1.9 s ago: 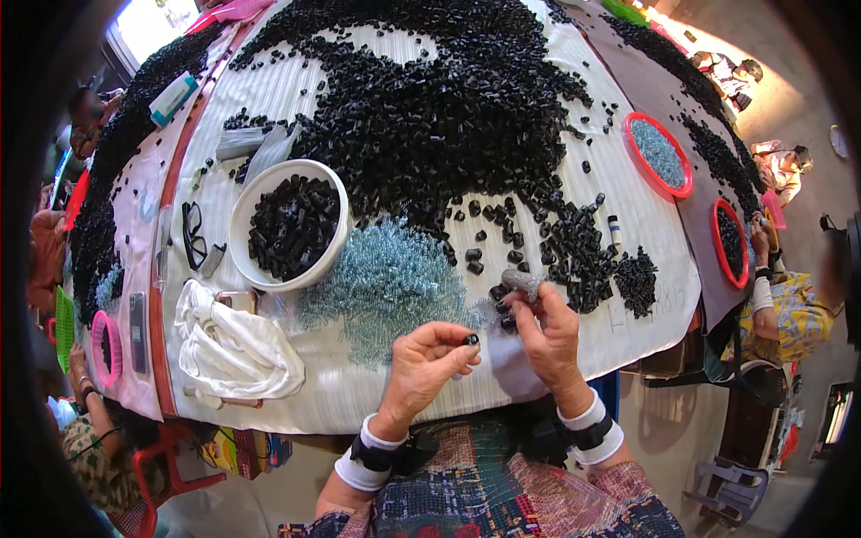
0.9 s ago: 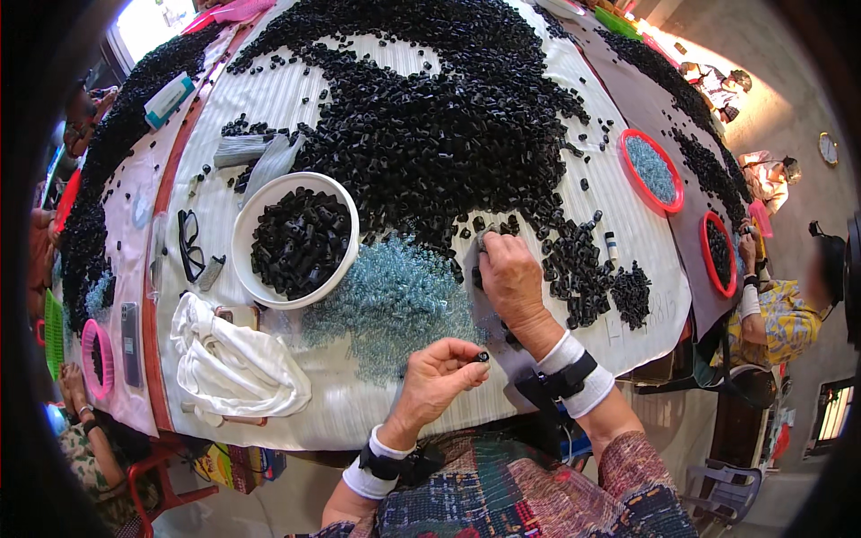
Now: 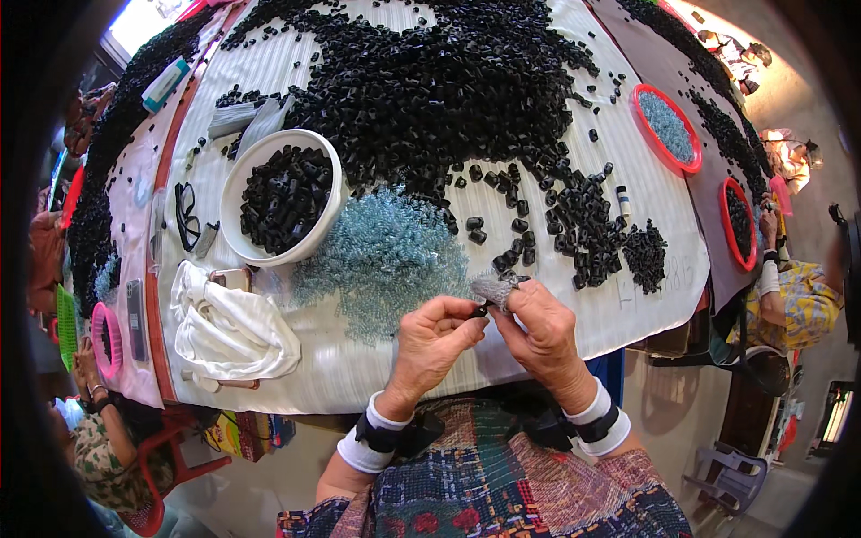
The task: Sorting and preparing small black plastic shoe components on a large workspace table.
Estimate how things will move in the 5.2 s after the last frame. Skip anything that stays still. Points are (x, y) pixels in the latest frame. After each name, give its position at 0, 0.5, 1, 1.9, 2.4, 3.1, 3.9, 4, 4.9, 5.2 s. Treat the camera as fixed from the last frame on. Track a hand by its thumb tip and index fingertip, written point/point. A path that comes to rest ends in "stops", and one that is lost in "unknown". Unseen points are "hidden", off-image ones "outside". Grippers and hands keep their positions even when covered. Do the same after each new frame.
small black plastic cap: (479, 311) (481, 315) (482, 314) (478, 320) (479, 313) (489, 315) (493, 321) (486, 320) hidden hidden
left hand: (480, 323)/(477, 308) (479, 326)/(476, 313) (477, 322)/(478, 314) (471, 317)/(473, 317) (467, 309)/(476, 313) (481, 321)/(487, 321) (488, 323)/(494, 331) (481, 322)/(490, 328) (240, 210)/(265, 194) (358, 266)/(374, 256)
right hand: (500, 312)/(503, 302) (497, 323)/(494, 307) (498, 325)/(493, 306) (473, 329)/(488, 313) (474, 323)/(493, 311) (482, 331)/(506, 316) (481, 331)/(499, 321) (479, 330)/(498, 317) (534, 291)/(542, 276) (508, 287)/(523, 266)

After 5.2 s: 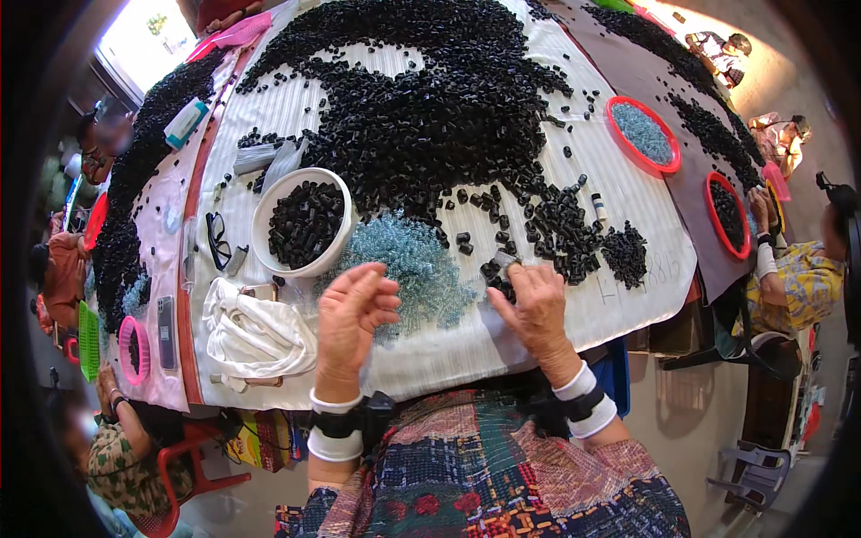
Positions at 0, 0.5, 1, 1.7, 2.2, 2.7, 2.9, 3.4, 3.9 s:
left hand: (367, 275)/(380, 268) (454, 306)/(461, 301) (442, 307)/(444, 298) (440, 310)/(444, 299) (437, 311)/(441, 299) (446, 311)/(451, 299) (450, 311)/(453, 300) stops
right hand: (497, 292)/(508, 272) (493, 301)/(494, 273) (509, 300)/(507, 285) (518, 282)/(514, 268) (541, 276)/(531, 261) (499, 289)/(495, 276) (504, 288)/(499, 274) (504, 294)/(500, 280) (497, 297)/(493, 283)

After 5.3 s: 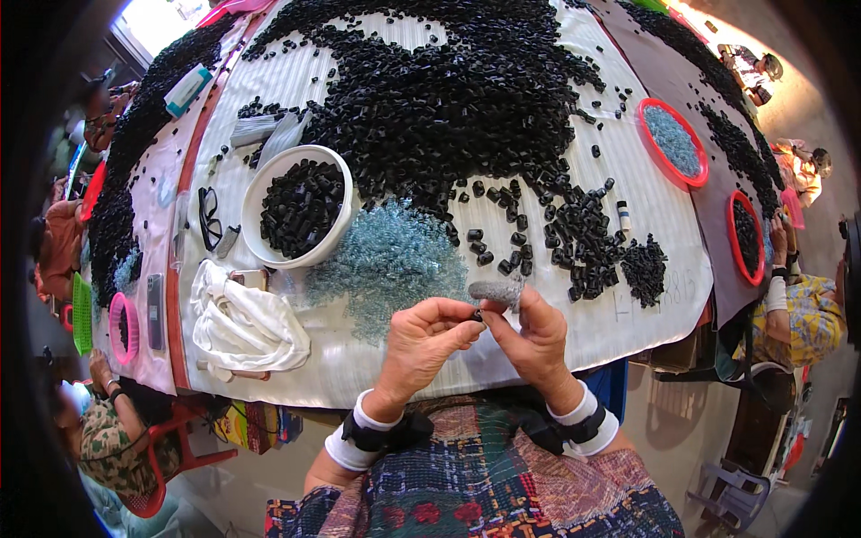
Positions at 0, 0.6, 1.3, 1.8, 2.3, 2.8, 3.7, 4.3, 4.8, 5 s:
small black plastic cap: (476, 316) (472, 316) (472, 310) (463, 307) (456, 310) (455, 312) (453, 313) (468, 309) stops
left hand: (478, 326)/(475, 310) (471, 326)/(470, 309) (468, 322)/(469, 305) (456, 316)/(459, 303) (449, 318)/(453, 306) (449, 321)/(453, 308) (446, 321)/(449, 308) (462, 320)/(464, 304) (474, 324)/(474, 308) (472, 322)/(472, 309)
right hand: (488, 316)/(492, 292) (487, 317)/(485, 303) (493, 310)/(488, 287) (521, 266)/(518, 245) (492, 205)/(481, 182) (492, 223)/(480, 204) (491, 218)/(484, 210) (489, 302)/(489, 277) (493, 307)/(494, 285) (490, 311)/(488, 294)

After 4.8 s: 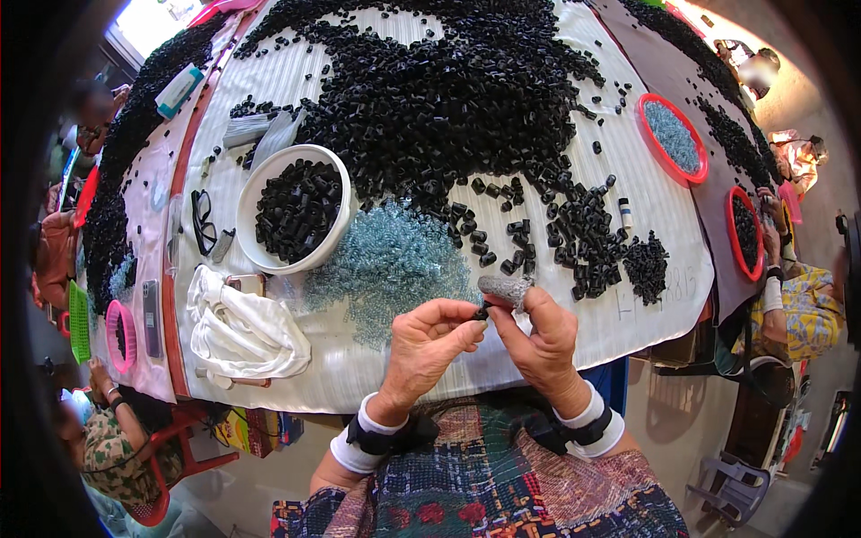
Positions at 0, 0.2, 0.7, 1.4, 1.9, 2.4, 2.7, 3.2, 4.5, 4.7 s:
small black plastic cap: (480, 313) (477, 315) (473, 313) (477, 321) (480, 320) (480, 319) (479, 321) (487, 311) (476, 317) (415, 268)
left hand: (478, 326)/(477, 309) (475, 325)/(475, 310) (467, 320)/(469, 315) (472, 322)/(474, 319) (468, 319)/(474, 316) (467, 317)/(475, 316) (464, 316)/(473, 314) (478, 312)/(484, 307) (466, 321)/(476, 320) (408, 278)/(423, 276)
right hand: (496, 309)/(498, 287) (494, 313)/(491, 297) (475, 334)/(491, 303) (469, 335)/(488, 320) (472, 332)/(489, 317) (473, 327)/(493, 314) (471, 329)/(491, 320) (473, 323)/(495, 310) (490, 333)/(499, 308) (544, 279)/(549, 260)

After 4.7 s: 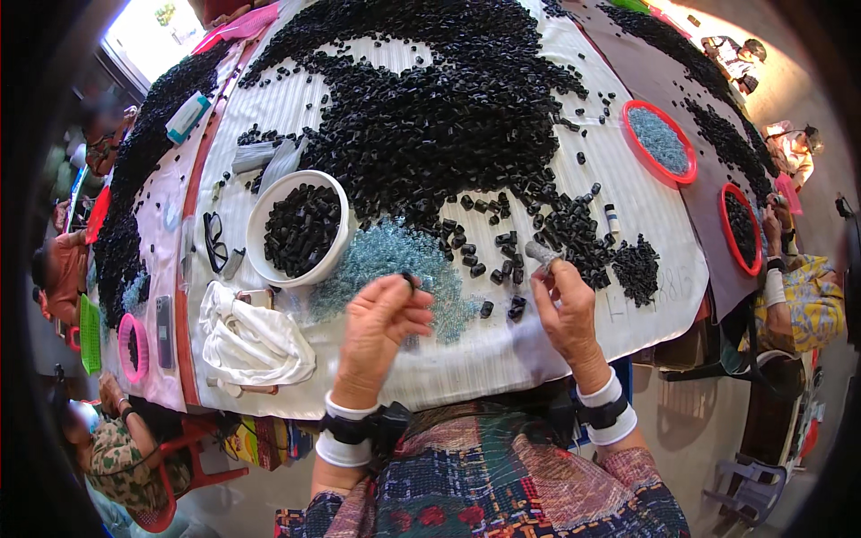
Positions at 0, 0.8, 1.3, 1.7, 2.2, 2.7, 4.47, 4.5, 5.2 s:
small black plastic cap: hidden hidden hidden hidden (442, 317) (443, 312) (473, 313) (473, 313) (467, 319)
left hand: (403, 288)/(417, 287) (334, 263)/(345, 247) (425, 311)/(436, 302) (449, 317)/(455, 311) (435, 324)/(436, 311) (435, 321)/(438, 309) (469, 325)/(468, 308) stops
right hand: (533, 286)/(537, 267) (523, 288)/(520, 274) (501, 278)/(495, 262) (465, 336)/(465, 316) (521, 292)/(520, 273) (506, 293)/(497, 274) (488, 313)/(483, 285) (490, 312)/(485, 283) (481, 316)/(482, 307)

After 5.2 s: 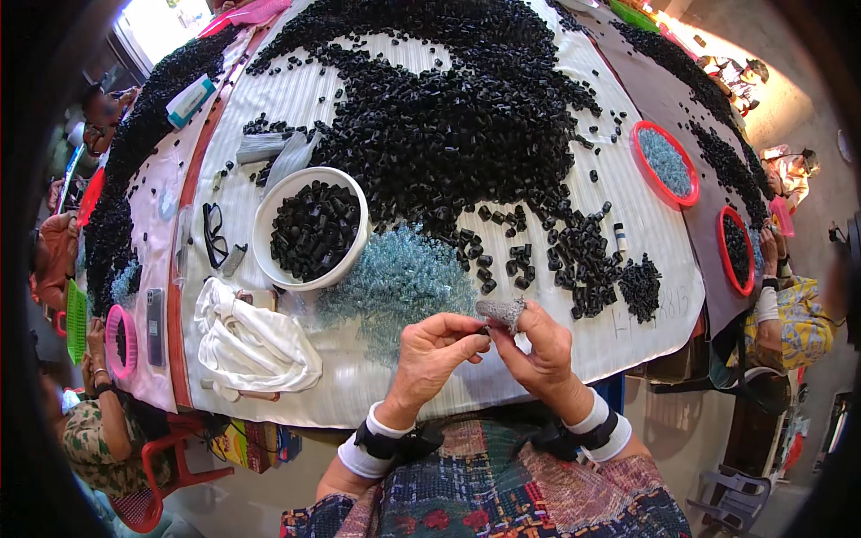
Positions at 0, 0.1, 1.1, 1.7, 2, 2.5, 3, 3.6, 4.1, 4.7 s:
small black plastic cap: (483, 332) (481, 329) (461, 324) (463, 322) (475, 318) (494, 324) (492, 325) (493, 322) (492, 338) (496, 333)
small black plastic insert: hidden hidden hidden hidden (490, 300) (498, 320) hidden hidden hidden hidden
left hand: (481, 340)/(481, 325) (478, 336)/(478, 321) (455, 332)/(455, 319) (458, 331)/(457, 318) (469, 328)/(469, 314) (494, 334)/(491, 318) (491, 333)/(490, 322) (483, 325)/(487, 321) (483, 335)/(487, 333) (484, 330)/(490, 330)
right hand: (497, 330)/(501, 321) (499, 330)/(495, 309) (480, 243)/(484, 230) (483, 242)/(481, 225) (495, 304)/(488, 282) (512, 325)/(509, 308) (507, 322)/(508, 309) (484, 350)/(500, 313) (481, 349)/(502, 336) (489, 343)/(510, 331)

